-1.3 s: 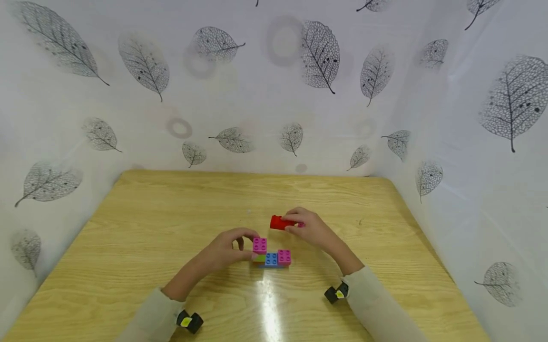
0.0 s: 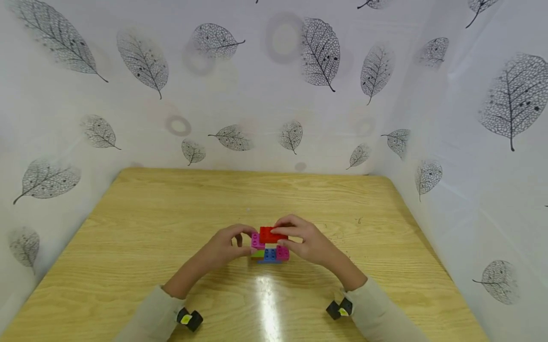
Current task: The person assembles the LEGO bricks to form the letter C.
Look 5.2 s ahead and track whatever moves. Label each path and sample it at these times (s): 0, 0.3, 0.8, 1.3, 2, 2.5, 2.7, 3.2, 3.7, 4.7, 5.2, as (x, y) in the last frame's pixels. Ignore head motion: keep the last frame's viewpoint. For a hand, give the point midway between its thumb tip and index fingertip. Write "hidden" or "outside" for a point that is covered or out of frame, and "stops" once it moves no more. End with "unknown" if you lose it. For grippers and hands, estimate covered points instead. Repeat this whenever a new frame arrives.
right hand: (274, 240) (274, 242) (273, 243) (272, 242) (273, 243) (275, 244) (276, 245) (279, 234) (295, 223) (302, 230) (299, 231)

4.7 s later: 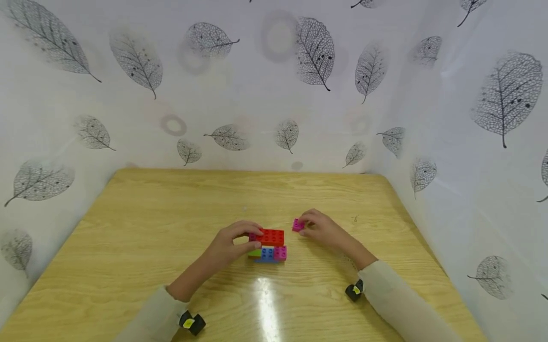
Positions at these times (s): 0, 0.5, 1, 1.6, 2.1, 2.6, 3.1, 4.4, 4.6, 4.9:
small pink brick: (299, 225) (299, 226) (295, 224) (289, 236) (286, 240) stops
right hand: (298, 229) (295, 231) (294, 228) (289, 241) (286, 247) stops

